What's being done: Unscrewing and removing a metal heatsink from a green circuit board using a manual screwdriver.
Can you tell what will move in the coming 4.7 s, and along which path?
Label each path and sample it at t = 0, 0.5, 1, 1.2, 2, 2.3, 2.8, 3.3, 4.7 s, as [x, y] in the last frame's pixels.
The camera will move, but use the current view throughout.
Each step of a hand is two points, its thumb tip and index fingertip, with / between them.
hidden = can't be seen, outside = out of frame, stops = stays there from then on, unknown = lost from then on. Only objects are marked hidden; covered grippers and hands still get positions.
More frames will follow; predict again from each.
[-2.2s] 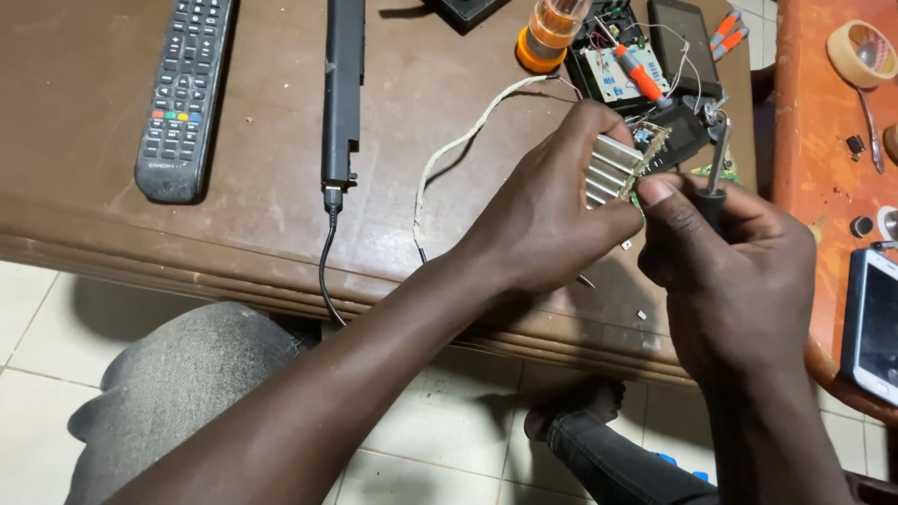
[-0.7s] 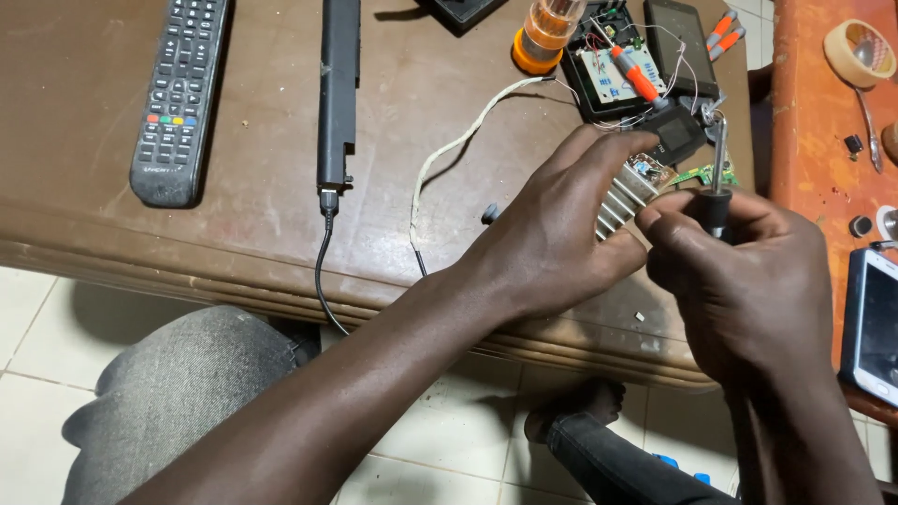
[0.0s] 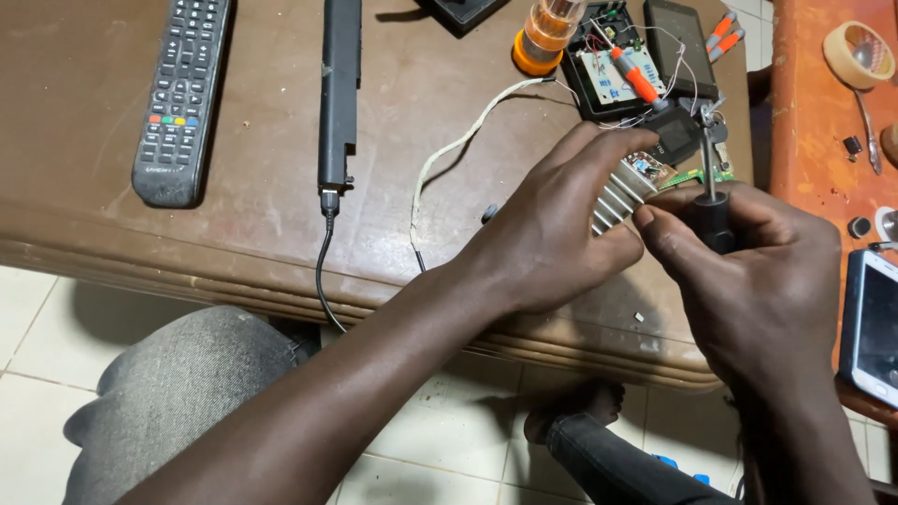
finned metal heatsink: [620, 196] [587, 141] [594, 153] [601, 162] [598, 161] [591, 152] [590, 153] [585, 150] [624, 196]
green and tan circuit board: [643, 167] [626, 138] [633, 148] [644, 143] [640, 144] [632, 143] [631, 145] [622, 147] [667, 176]
black-handled screwdriver: [711, 208] [679, 206] [680, 211] [672, 217] [693, 215] [669, 212] [667, 212] [677, 211] [707, 209]
left hand: [638, 226]/[654, 135] [610, 175]/[613, 138] [612, 190]/[623, 140] [610, 200]/[628, 148] [606, 198]/[627, 148] [604, 196]/[621, 140] [610, 197]/[620, 140] [601, 193]/[614, 137] [633, 240]/[657, 172]
right hand: [642, 214]/[648, 208] [670, 216]/[668, 179] [672, 220]/[666, 187] [689, 221]/[659, 207] [663, 204]/[692, 192] [698, 188]/[665, 255] [695, 187]/[667, 226] [657, 207]/[680, 207] [648, 211]/[649, 234]

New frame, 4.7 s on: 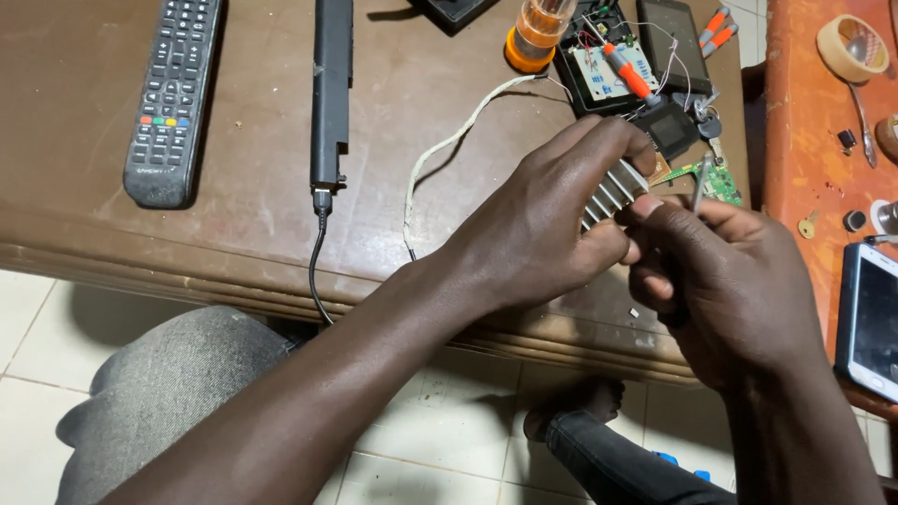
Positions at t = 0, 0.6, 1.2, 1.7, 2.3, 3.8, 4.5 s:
finned metal heatsink: [613, 192] [611, 189] [611, 188] [611, 189] [610, 188] [607, 174] [605, 170]
green and tan circuit board: [655, 171] [655, 168] [652, 169] [653, 168] [652, 170] [641, 190] [631, 200]
black-handled screwdriver: [696, 203] [709, 212] [698, 220] [697, 219] [702, 221] [712, 216] [729, 212]
left hand: [623, 236]/[645, 167] [645, 214]/[644, 163] [634, 214]/[640, 165] [636, 215]/[644, 164] [635, 211]/[642, 163] [622, 213]/[640, 154] [638, 207]/[640, 145]
right hand: [638, 207]/[639, 230] [641, 207]/[642, 220] [631, 207]/[632, 213] [637, 208]/[638, 221] [634, 202]/[636, 206] [644, 194]/[649, 199] [665, 192]/[664, 201]

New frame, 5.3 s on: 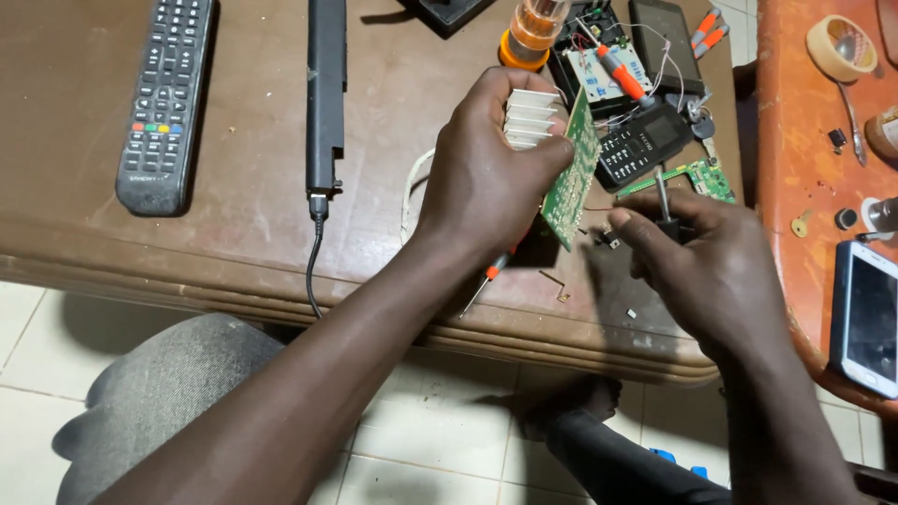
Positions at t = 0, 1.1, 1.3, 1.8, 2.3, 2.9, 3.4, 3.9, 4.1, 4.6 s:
finned metal heatsink: [533, 119] [506, 145] [511, 152] [516, 143] [543, 142] [585, 140] [577, 148] [615, 131] [612, 127] [625, 136]
green and tan circuit board: [572, 171] [571, 138] [563, 141] [552, 155] [538, 108] stops
black-handled screwdriver: [668, 222] [607, 225] [620, 212] [676, 237] [642, 227] [700, 194] [681, 202] stops
small black transistor: [609, 238] [609, 238] [609, 238] [609, 238] [614, 214] [621, 177] [602, 161] [612, 150] [613, 151] [616, 158]
left hand: [559, 135]/[552, 106] [518, 111]/[531, 124] [527, 115]/[514, 128] [529, 106]/[519, 126] [531, 113]/[559, 82] [579, 138]/[574, 79] [565, 142]/[523, 125] [590, 160]/[545, 125] [596, 160]/[576, 116] [600, 162]/[589, 130]
right hand: [615, 219]/[613, 214] [572, 189]/[584, 188] [571, 201]/[575, 200] [632, 239]/[635, 242] [613, 235]/[626, 239] [632, 181]/[643, 175] [604, 174]/[618, 174] [610, 161]/[629, 161] stops

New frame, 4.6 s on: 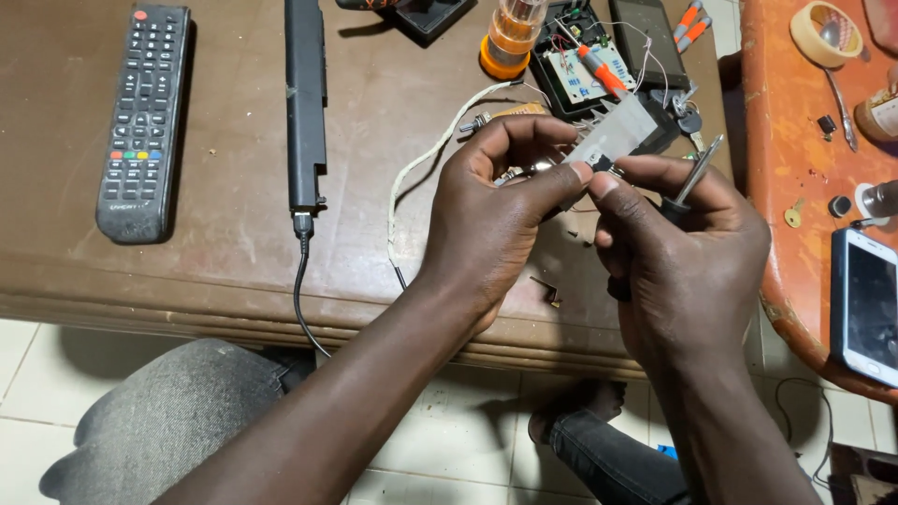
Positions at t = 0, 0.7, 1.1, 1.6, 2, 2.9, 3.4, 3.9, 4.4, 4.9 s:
finned metal heatsink: [609, 142] [610, 143] [605, 146] [560, 129] [552, 129] [590, 150] [607, 199] [611, 203] [620, 201] [606, 222]
black-handled screwdriver: [675, 209] [677, 210] [673, 211] [700, 216] [718, 240] [671, 235] [693, 246] [694, 248] [712, 241] [704, 247]
small black transistor: [602, 164] [603, 164] [597, 168] [554, 147] [546, 147] [580, 167] hidden hidden hidden hidden
left hand: [586, 169]/[572, 137] [587, 166]/[577, 141] [578, 164]/[571, 148] [532, 142]/[530, 132] [527, 142]/[523, 131] [572, 157]/[560, 151] [609, 214]/[605, 198] [608, 228]/[616, 200] [620, 217]/[622, 200] [604, 218]/[598, 217]
right hand: [594, 171]/[619, 170] [597, 171]/[619, 174] [590, 180]/[615, 178] [634, 203]/[634, 208] [674, 239]/[668, 239] [623, 225]/[630, 255] [624, 220]/[624, 224] [621, 229]/[625, 229] [624, 216]/[637, 223] [619, 220]/[626, 221]

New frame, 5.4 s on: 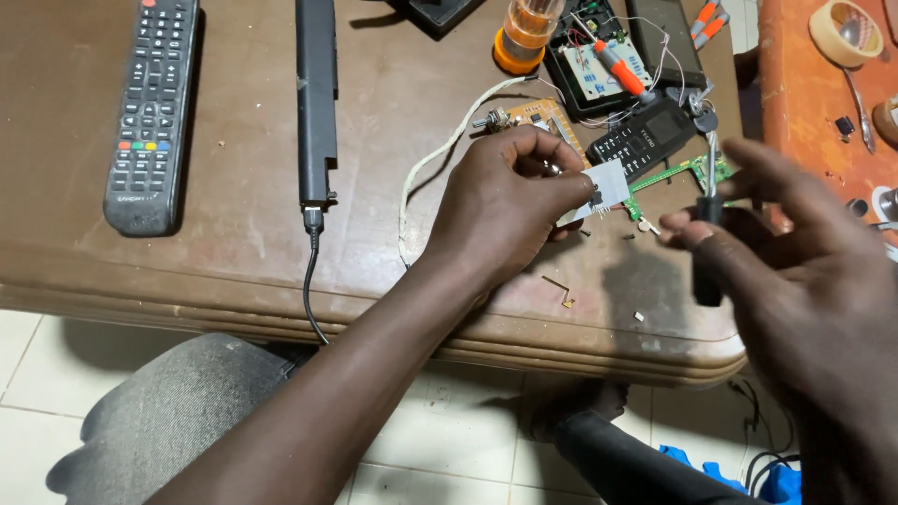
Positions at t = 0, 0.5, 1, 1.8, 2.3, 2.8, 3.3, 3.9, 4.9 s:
finned metal heatsink: [596, 189] [592, 189] [599, 190] [603, 194] [603, 176] [602, 167] [601, 154] [613, 144] [616, 151]
black-handled screwdriver: [707, 224] [698, 221] [686, 219] [682, 222] [693, 218] [695, 217] [690, 223] [695, 228] [648, 231]
left hand: [591, 185]/[583, 177] [585, 186]/[577, 180] [590, 195]/[588, 190] [595, 200]/[592, 194] [600, 197]/[598, 182] [596, 186]/[599, 168] [591, 173]/[599, 152] [602, 176]/[611, 146] [597, 188]/[619, 152]
right hand: [688, 226]/[730, 148] [692, 228]/[757, 224] [678, 235]/[748, 218] [671, 236]/[745, 217] [684, 224]/[731, 213] [680, 227]/[723, 216] [668, 233]/[713, 211] [675, 227]/[682, 257] [641, 234]/[652, 246]

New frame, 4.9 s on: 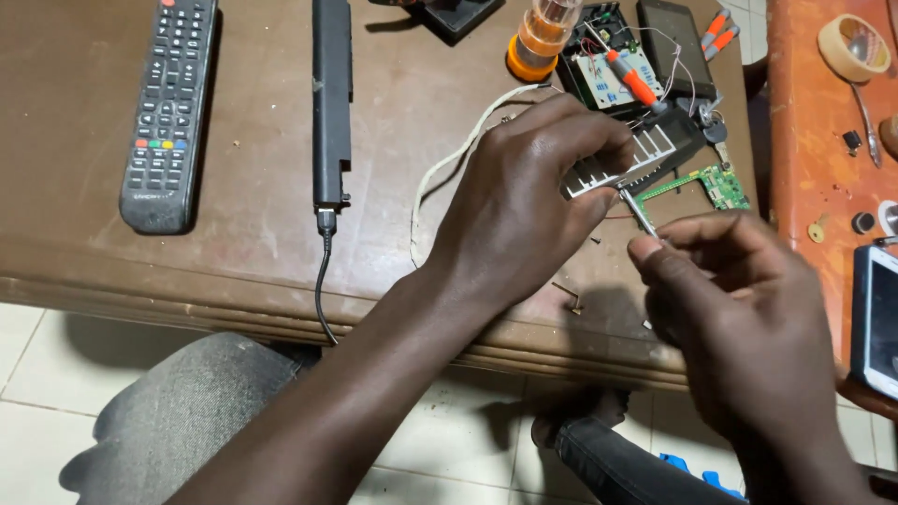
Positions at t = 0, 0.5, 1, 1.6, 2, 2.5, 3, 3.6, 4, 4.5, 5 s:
finned metal heatsink: [624, 159] [635, 170] [618, 145] [582, 151] [600, 152] hidden hidden hidden hidden hidden hidden
black-handled screwdriver: [654, 238] [656, 253] [662, 238] [629, 237] [605, 243] [607, 252] [609, 254] [607, 267] [605, 240] [599, 263] [601, 233]
left hand: [604, 194]/[628, 159] [621, 213]/[637, 168] [634, 159]/[594, 124] [598, 88]/[586, 117] [606, 91]/[610, 165] [599, 101]/[607, 160] [601, 103]/[609, 165] [624, 117]/[612, 175] [586, 98]/[599, 152] [607, 115]/[604, 164] [584, 88]/[590, 151]
right hand: [647, 241]/[657, 253] [670, 232]/[641, 264] [640, 240]/[653, 230] [621, 236]/[628, 214] [603, 253]/[589, 265] [588, 248]/[614, 257] [598, 255]/[628, 256] [614, 244]/[577, 266] [589, 245]/[608, 233] [600, 260]/[587, 257] [599, 243]/[600, 211]

